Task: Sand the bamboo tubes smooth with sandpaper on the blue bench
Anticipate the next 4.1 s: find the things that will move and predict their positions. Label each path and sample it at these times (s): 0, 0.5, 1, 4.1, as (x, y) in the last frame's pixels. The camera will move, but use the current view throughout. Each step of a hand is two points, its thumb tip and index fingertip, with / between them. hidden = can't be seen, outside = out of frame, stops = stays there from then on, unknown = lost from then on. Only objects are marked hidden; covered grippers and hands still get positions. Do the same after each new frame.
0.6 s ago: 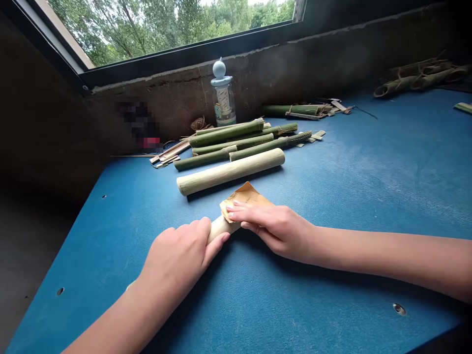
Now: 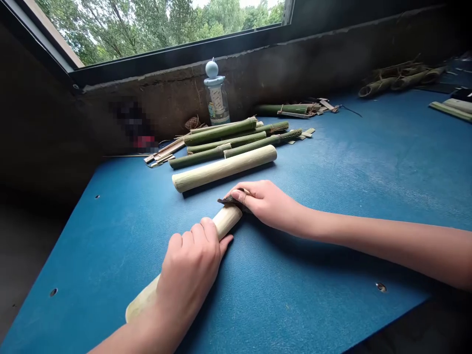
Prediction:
pale peeled bamboo tube with notched end: (189, 263) (185, 251) (238, 200) (249, 198)
sandpaper sheet with tan backing: (236, 199) (266, 159) (270, 160) (252, 198)
left hand: (229, 237)/(206, 239) (179, 267)/(168, 262) (256, 206)/(238, 200) unknown
right hand: (229, 193)/(228, 207) (272, 138)/(266, 141) (249, 185)/(235, 175) (247, 219)/(225, 207)

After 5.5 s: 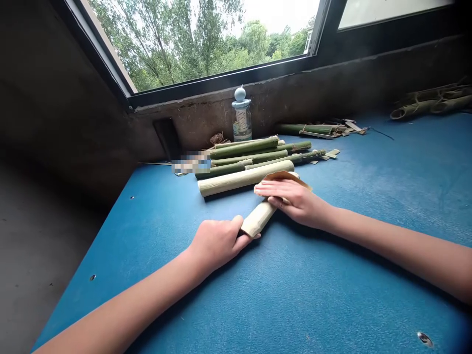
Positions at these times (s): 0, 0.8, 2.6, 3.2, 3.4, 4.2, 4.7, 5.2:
pale peeled bamboo tube with notched end: (270, 205) (272, 205) (167, 302) (222, 226) (233, 237) (237, 229) (234, 235) (225, 227)
sandpaper sheet with tan backing: (282, 184) (273, 196) (267, 223) (275, 217) (276, 214) (277, 210) (278, 209) (267, 204)
left hand: (254, 236)/(236, 233) (248, 233)/(237, 235) (215, 317)/(201, 279) (258, 226)/(240, 218) (269, 217)/(246, 220) (284, 216)/(258, 216) (277, 217)/(255, 228) (222, 242)/(208, 238)
right hand: (268, 204)/(252, 197) (266, 219)/(247, 210) (269, 194)/(259, 200) (271, 196)/(255, 203) (274, 192)/(258, 197) (275, 184)/(269, 196) (284, 177)/(263, 181) (269, 219)/(250, 206)

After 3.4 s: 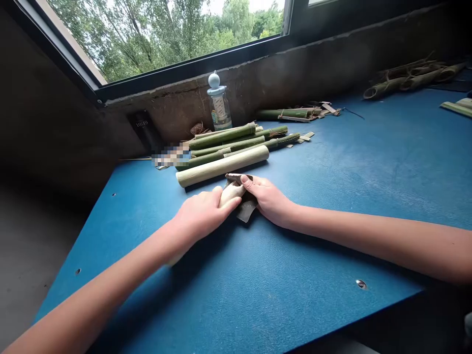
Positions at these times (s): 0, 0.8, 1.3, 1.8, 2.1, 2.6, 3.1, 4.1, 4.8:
pale peeled bamboo tube with notched end: (207, 222) (210, 214) (205, 219) (202, 214) (209, 219) (227, 200) (223, 207) (222, 205) (219, 212)
sandpaper sheet with tan backing: (244, 197) (248, 194) (244, 192) (235, 188) (237, 187) (245, 170) (234, 188) (237, 181) (231, 172)
left hand: (239, 200)/(222, 206) (252, 198)/(231, 201) (242, 199)/(227, 212) (198, 228)/(186, 226) (211, 229)/(197, 230) (211, 232)/(194, 232) (212, 235)/(192, 232) (210, 234)/(189, 235) (214, 242)/(191, 248)
right hand: (239, 177)/(229, 184) (244, 169)/(241, 181) (246, 161)/(232, 167) (237, 202)/(220, 192) (225, 211)/(210, 207) (241, 179)/(229, 176) (232, 206)/(213, 203) (240, 198)/(222, 186) (229, 193)/(217, 183)

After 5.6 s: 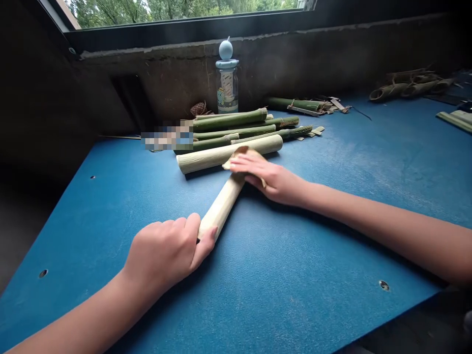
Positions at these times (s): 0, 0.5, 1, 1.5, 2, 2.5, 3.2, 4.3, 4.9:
pale peeled bamboo tube with notched end: (223, 205) (226, 194) (226, 199) (229, 199) (231, 199) (219, 188) (229, 214) (222, 197) (213, 208)
sandpaper sheet with tan backing: (244, 161) (251, 152) (245, 162) (232, 185) (249, 159) (244, 164) (252, 162) (260, 175) (251, 172)
left hand: (210, 230)/(188, 244) (219, 236)/(190, 238) (221, 237)/(190, 241) (223, 238)/(195, 240) (223, 239)/(197, 240) (198, 197)/(184, 215) (209, 239)/(213, 229) (204, 213)/(203, 199) (207, 213)/(190, 226)
right hand: (246, 184)/(225, 173) (246, 175)/(225, 169) (242, 180)/(226, 175) (236, 201)/(216, 198) (252, 169)/(240, 166) (245, 169)/(237, 173) (258, 167)/(254, 182) (254, 190)/(236, 174) (249, 191)/(228, 179)

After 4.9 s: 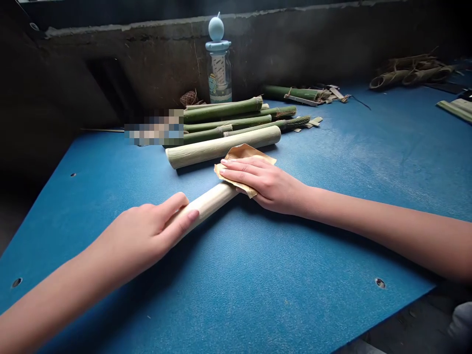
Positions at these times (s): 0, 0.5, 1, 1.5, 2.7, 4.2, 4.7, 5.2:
pale peeled bamboo tube with notched end: (203, 207) (212, 219) (197, 213) (221, 240) (246, 224) (228, 198) (210, 196) (221, 190)
sandpaper sheet with tan backing: (243, 168) (244, 172) (242, 181) (246, 182) (250, 172) (252, 155) (260, 148) (262, 168)
left hand: (195, 214)/(179, 227) (196, 252)/(184, 240) (178, 209)/(170, 238) (206, 274)/(190, 266) (215, 238)/(211, 221) (210, 243)/(171, 246) (187, 225)/(166, 217) (176, 210)/(164, 192)
right hand: (241, 188)/(219, 176) (241, 171)/(236, 181) (247, 193)/(224, 188) (241, 189)/(223, 192) (243, 168)/(253, 181) (243, 169)/(226, 166) (260, 147)/(259, 158) (258, 171)/(270, 186)

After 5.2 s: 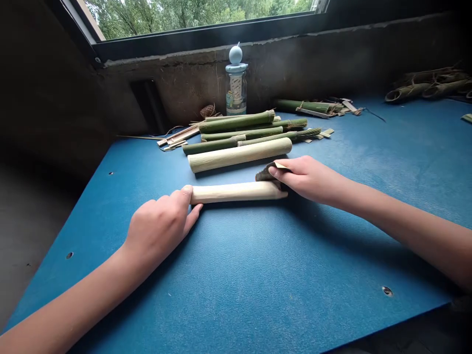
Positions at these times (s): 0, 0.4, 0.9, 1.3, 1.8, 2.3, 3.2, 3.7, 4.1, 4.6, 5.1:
pale peeled bamboo tube with notched end: (235, 192) (222, 265) (256, 245) (245, 224) (250, 218) (249, 220) (251, 217) (251, 210) (244, 201) (237, 202) (232, 194)
sandpaper sheet with tan backing: (273, 174) (286, 198) (274, 180) (254, 185) (249, 200) (259, 172) (258, 177) (261, 166) (263, 158) (251, 168) (255, 156)
left hand: (196, 206)/(186, 190) (226, 250)/(215, 217) (243, 309)/(265, 270) (230, 262)/(248, 236) (235, 259)/(214, 263) (222, 259)/(209, 268) (230, 260)/(215, 265) (225, 249)/(211, 260) (214, 231)/(206, 237) (226, 233)/(211, 227) (210, 218)/(199, 221)
right hand: (269, 176)/(279, 190) (269, 176)/(266, 185) (276, 181)/(254, 176) (262, 209)/(240, 198) (262, 216)/(236, 210) (264, 190)/(244, 181) (261, 211)/(236, 199) (262, 189)/(243, 180) (261, 178)/(244, 169) (257, 191)/(238, 182) (256, 180)/(241, 173)

